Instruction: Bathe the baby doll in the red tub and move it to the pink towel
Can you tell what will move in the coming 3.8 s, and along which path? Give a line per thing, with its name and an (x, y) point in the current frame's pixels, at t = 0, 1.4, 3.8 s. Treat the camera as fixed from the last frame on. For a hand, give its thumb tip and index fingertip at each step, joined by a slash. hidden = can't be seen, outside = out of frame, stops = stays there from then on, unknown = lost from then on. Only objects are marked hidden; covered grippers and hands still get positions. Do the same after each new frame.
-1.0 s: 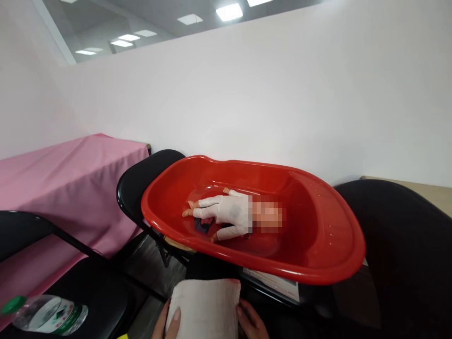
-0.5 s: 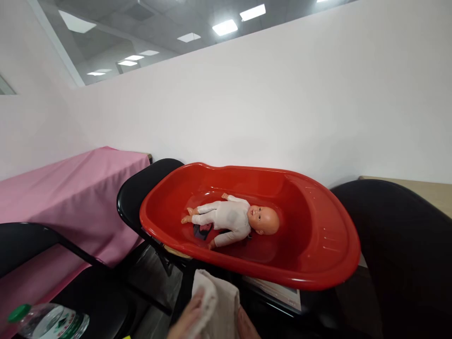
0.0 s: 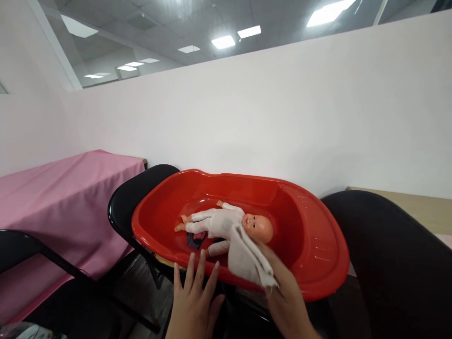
white washcloth: (247, 258) (248, 207) (254, 207)
left hand: (210, 290)/(219, 263) (254, 240)/(251, 213) (249, 237)/(246, 214)
right hand: (253, 267)/(244, 244) (254, 210)/(245, 201) (253, 210)/(252, 207)

